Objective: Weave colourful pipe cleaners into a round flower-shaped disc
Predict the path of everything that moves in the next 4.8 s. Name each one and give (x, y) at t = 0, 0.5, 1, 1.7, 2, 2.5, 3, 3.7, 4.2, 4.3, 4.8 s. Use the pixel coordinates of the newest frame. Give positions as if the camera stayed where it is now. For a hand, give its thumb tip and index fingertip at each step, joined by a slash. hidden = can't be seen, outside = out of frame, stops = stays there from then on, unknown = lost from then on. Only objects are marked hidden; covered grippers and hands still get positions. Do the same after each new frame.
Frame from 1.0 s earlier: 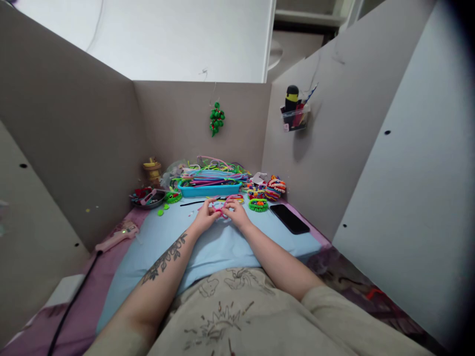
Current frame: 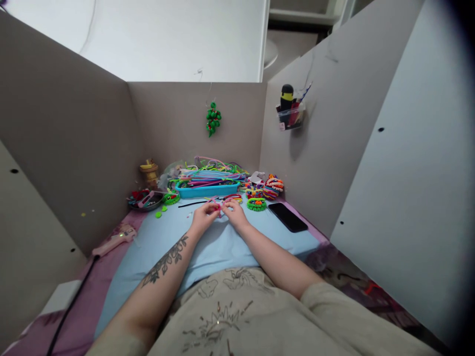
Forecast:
right hand: (223, 206)/(223, 208) (230, 206)/(227, 204) (231, 205)/(227, 205) (227, 206)/(224, 207) (225, 207)/(224, 207) (218, 217)/(218, 198) (220, 210)/(221, 200) (222, 208)/(220, 206) (221, 207)/(223, 207) stops

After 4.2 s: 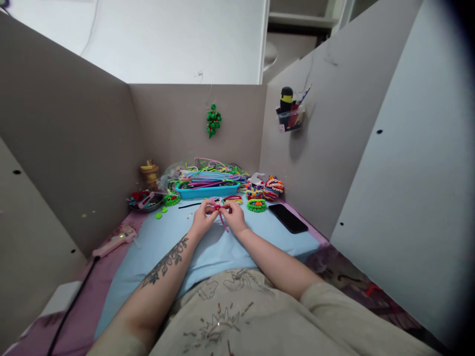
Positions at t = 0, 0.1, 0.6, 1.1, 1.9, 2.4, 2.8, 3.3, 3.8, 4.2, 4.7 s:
right hand: (222, 208)/(223, 208) (222, 208)/(223, 209) (220, 210)/(222, 211) (220, 212)/(223, 216) (216, 215)/(215, 216) (223, 209)/(222, 210) (222, 209)/(222, 212) (223, 207)/(223, 209) (230, 205)/(230, 201) (230, 207)/(227, 204) (226, 207)/(227, 205)

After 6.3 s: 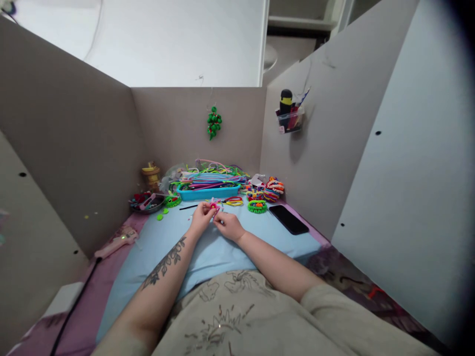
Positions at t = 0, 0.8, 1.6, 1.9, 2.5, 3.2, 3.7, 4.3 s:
pink and pale blue woven pipe cleaner disc: (216, 209) (219, 210) (220, 212) (220, 213) (216, 210) (218, 212) (222, 217) (224, 212)
right hand: (215, 222)/(217, 225) (223, 209)/(224, 211) (222, 210)/(222, 212) (222, 213)/(222, 215) (225, 210)/(222, 207) (222, 210)/(223, 213) (223, 210)/(226, 213) (227, 206)/(229, 206)

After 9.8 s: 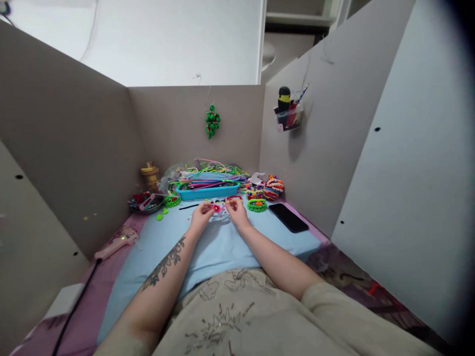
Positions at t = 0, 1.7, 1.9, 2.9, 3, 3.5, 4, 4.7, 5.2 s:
right hand: (226, 206)/(229, 203) (220, 215)/(220, 203) (222, 213)/(222, 203) (217, 215)/(218, 217) (216, 217)/(217, 218) (221, 210)/(221, 209) (221, 211)/(220, 211) (223, 215)/(217, 211) (221, 212)/(218, 213)

